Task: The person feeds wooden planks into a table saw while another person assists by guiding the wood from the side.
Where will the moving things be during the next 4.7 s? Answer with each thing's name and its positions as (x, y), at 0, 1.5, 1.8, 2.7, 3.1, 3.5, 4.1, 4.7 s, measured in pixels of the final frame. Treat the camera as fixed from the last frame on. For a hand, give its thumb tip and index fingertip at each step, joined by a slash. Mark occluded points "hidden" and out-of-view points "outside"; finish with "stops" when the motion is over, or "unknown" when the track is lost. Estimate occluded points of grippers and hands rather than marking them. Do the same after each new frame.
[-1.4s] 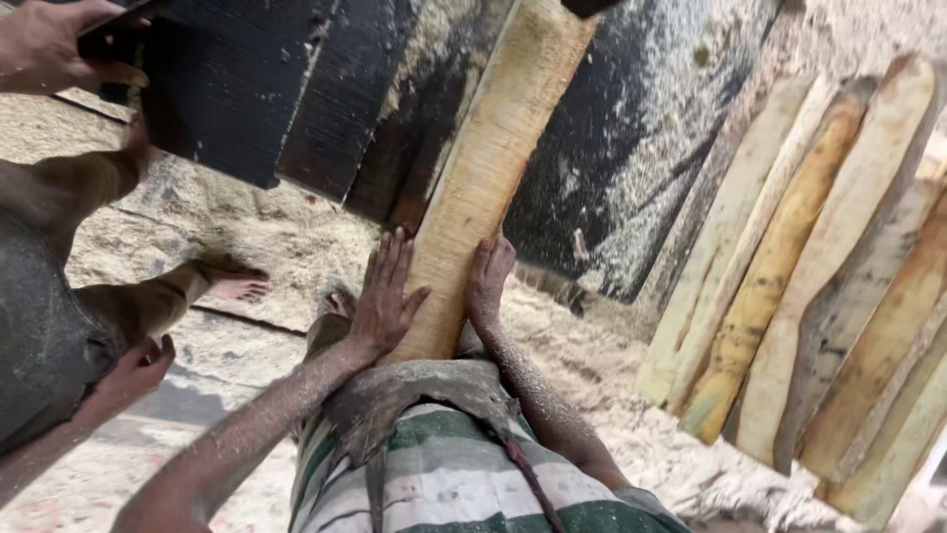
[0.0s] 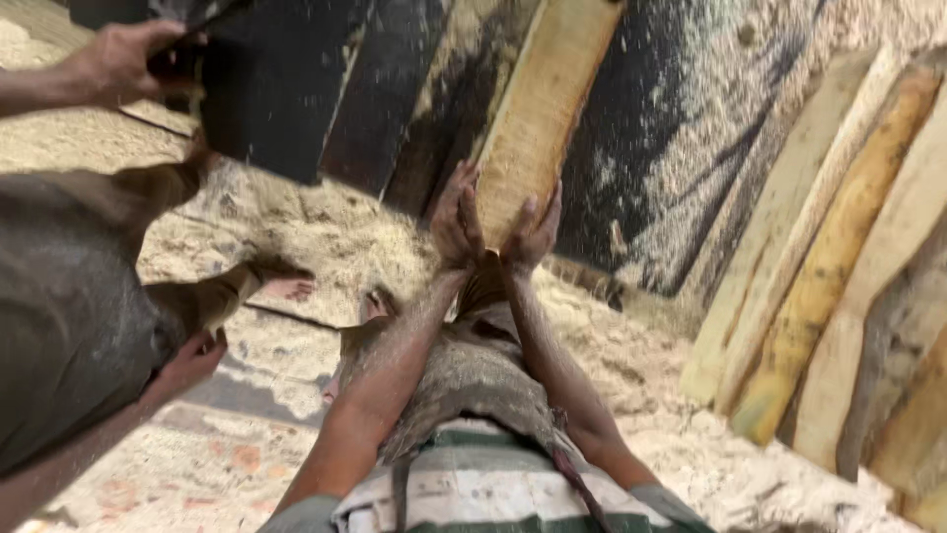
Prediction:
yellowish squared wooden plank: (536, 118) hidden hidden (595, 106) (510, 191) (494, 185) (500, 144) (513, 80)
left hand: (465, 186)/(473, 165) (435, 314)/(433, 308) (389, 332)/(389, 330) (432, 274)/(430, 262) (438, 325)/(429, 298) (416, 327)/(404, 307) (447, 264)/(423, 214) (495, 110)/(477, 63)
right hand: (534, 193)/(562, 180) (619, 85)/(668, 60) (645, 264)/(698, 286) (560, 108)/(644, 85) (469, 270)/(521, 248) (483, 228)/(502, 208) (505, 190)/(520, 172) (548, 65)/(558, 55)

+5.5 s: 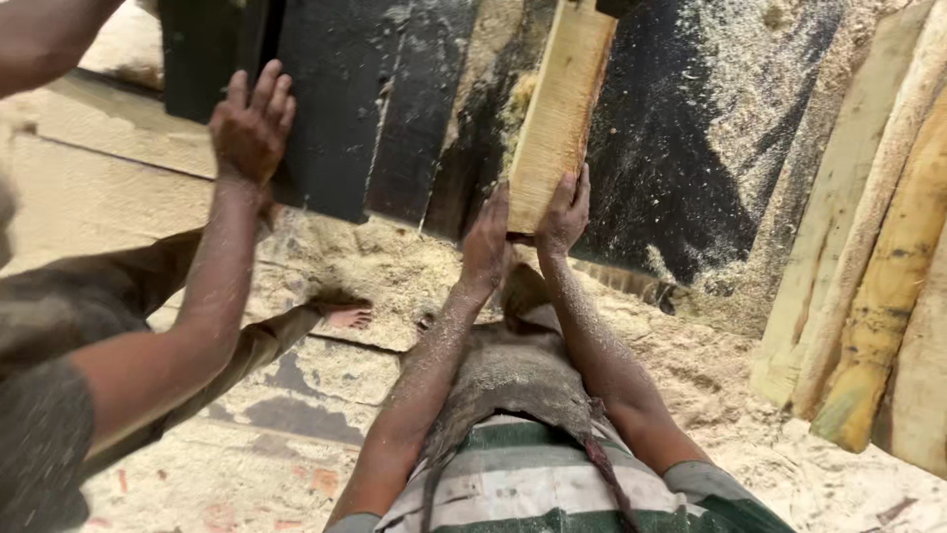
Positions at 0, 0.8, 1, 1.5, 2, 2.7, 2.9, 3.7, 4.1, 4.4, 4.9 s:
yellowish squared wooden plank: (562, 111) (576, 57) hidden hidden hidden (588, 233) (555, 238) (549, 161) (556, 130) (550, 133) (539, 119)
left hand: (517, 233)/(502, 188) (521, 106)/(523, 71) (473, 168)/(480, 138) (423, 355)/(409, 345) (439, 347)/(429, 334) (533, 348)/(506, 318) (493, 379)/(472, 345) (533, 319)/(493, 250) (558, 239)/(513, 171) (550, 207)/(517, 159) (489, 185)/(494, 173)
right hand: (572, 176)/(591, 168) (638, 12)/(633, 16) outside (532, 197)/(540, 158) (632, 213)/(614, 197) (541, 289)/(604, 253) (481, 346)/(557, 296) (492, 244)/(560, 200) (517, 171)/(590, 132) (538, 144)/(597, 115) (555, 189)/(562, 166)

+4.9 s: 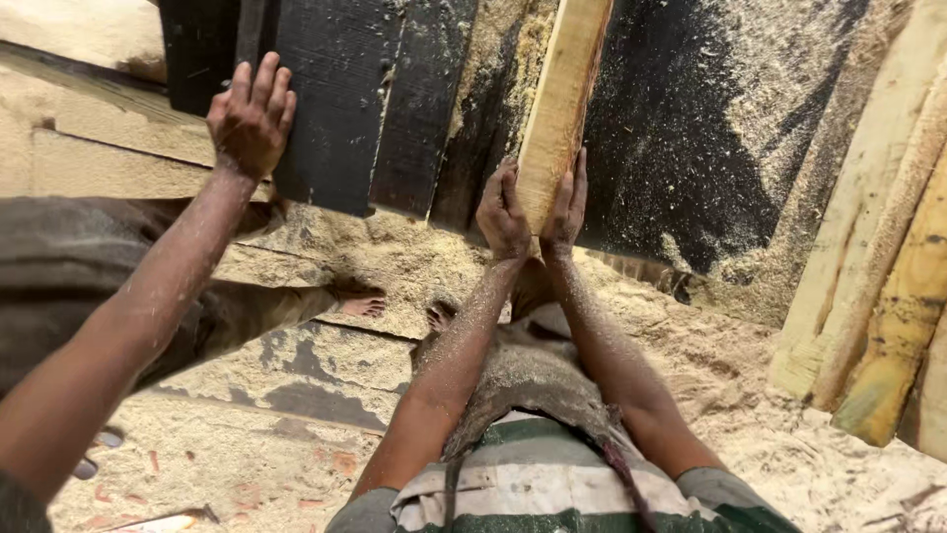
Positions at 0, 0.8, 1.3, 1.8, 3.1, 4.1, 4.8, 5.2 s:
yellowish squared wooden plank: (559, 104) (586, 39) hidden hidden (549, 218) (529, 147) (539, 141) (536, 112)
left hand: (507, 175)/(512, 162) (530, 32)/(514, 11) (512, 202)/(509, 192) (488, 287)/(486, 279) (504, 364)/(492, 344) (534, 241)/(496, 187) (477, 254)/(489, 221) (482, 216)/(491, 176)
right hand: (576, 177)/(583, 152) (634, 1)/outside outside (518, 265)/(501, 250) (500, 280)/(552, 239) (506, 145)/(565, 123) (547, 215)/(552, 188) (557, 171)/(560, 140)

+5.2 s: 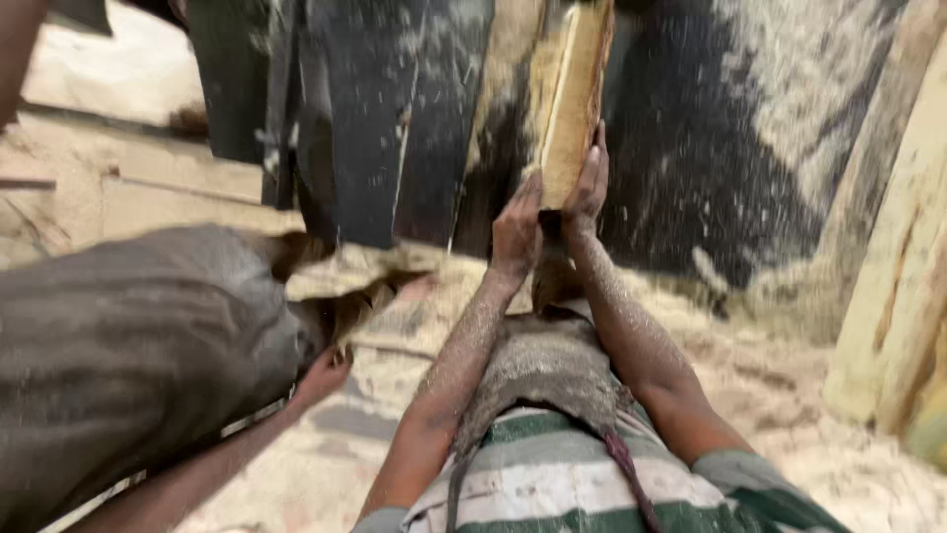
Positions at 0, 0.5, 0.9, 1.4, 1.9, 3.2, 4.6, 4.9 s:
yellowish squared wooden plank: (574, 101) (596, 39) hidden hidden hidden (560, 216) (557, 120) (562, 52)
left hand: (524, 207)/(532, 167) (554, 95)/(565, 56) (555, 183)/(535, 161) (625, 340)/(595, 295) (541, 423)/(533, 388) (527, 354)/(519, 345) (522, 214)/(525, 179) (544, 109)/(535, 68)
right hand: (598, 157)/(600, 126) (638, 38)/(637, 13) (632, 13)/outside (677, 149)/(698, 116) (758, 164)/(760, 154) (522, 289)/(570, 253) (568, 160)/(573, 138) (577, 61)/(580, 45)

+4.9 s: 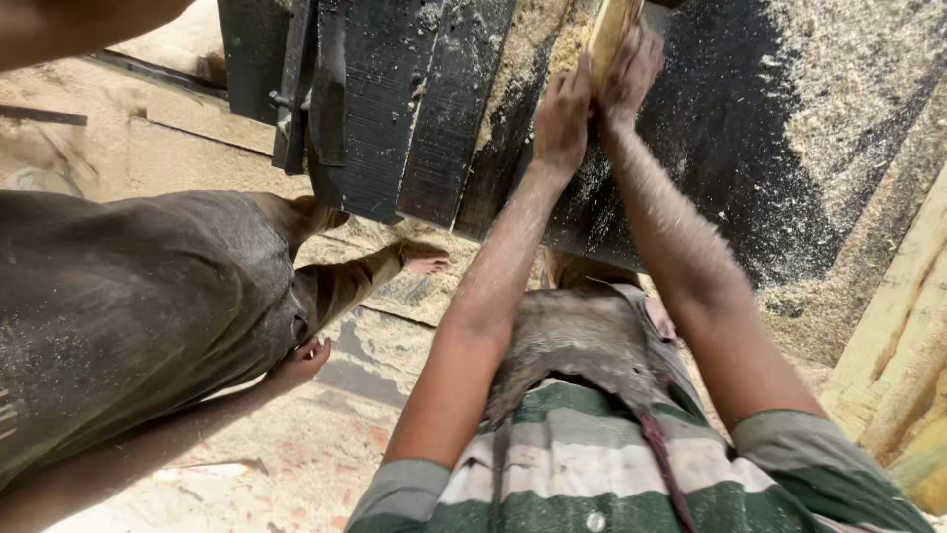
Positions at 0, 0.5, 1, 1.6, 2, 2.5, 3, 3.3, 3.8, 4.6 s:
pale wavy plank with bark edge: hidden hidden outside outside (773, 238) (731, 194) (665, 180) (662, 181) (656, 156) (686, 97)
left hand: (585, 93)/(581, 48) (535, 158)/(530, 138) (548, 290)/(543, 279) (641, 306)/(644, 291) (711, 339)/(683, 305) (703, 288)/(667, 268) (595, 302)/(565, 286) (598, 321)/(573, 301) (610, 320)/(578, 298) (663, 215)/(640, 170)
right hand: (625, 44)/(629, 27) (732, 260)/(761, 236) outside/(922, 461) (887, 429)/outside (745, 396)/(763, 382) (726, 300)/(712, 291) (641, 243)/(666, 226) (640, 264)/(664, 241) (638, 259)/(649, 248) (682, 172)/(691, 144)

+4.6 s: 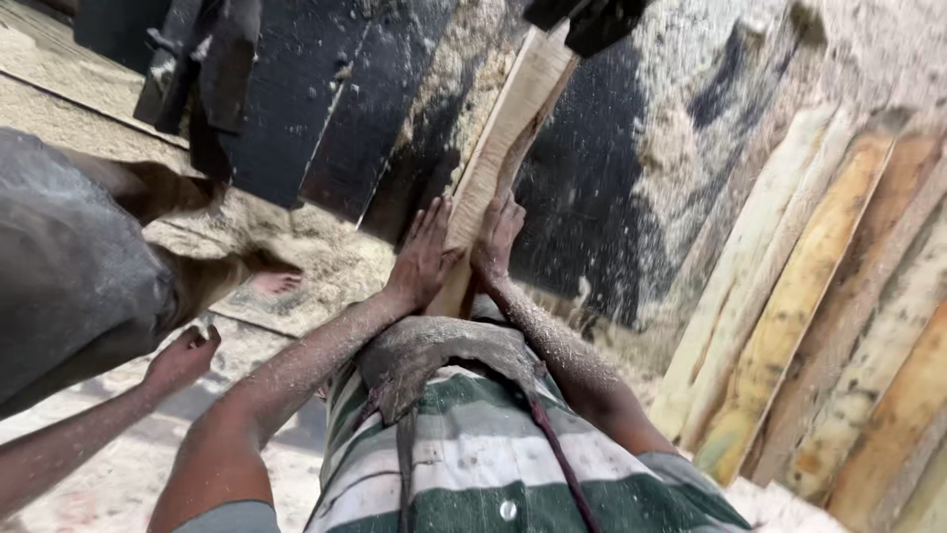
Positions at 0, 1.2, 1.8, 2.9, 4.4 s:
pale wavy plank with bark edge: (500, 148) (503, 97) (523, 56) (610, 15) (457, 220)
left hand: (462, 254)/(445, 207) (447, 177)/(454, 140) (475, 88)/(467, 52) (351, 337)/(342, 325) (372, 368)/(360, 354)
right hand: (489, 216)/(501, 192) (503, 148)/(518, 138) (564, 40)/(550, 41) (646, 188)/(690, 194) (370, 302)/(442, 277)

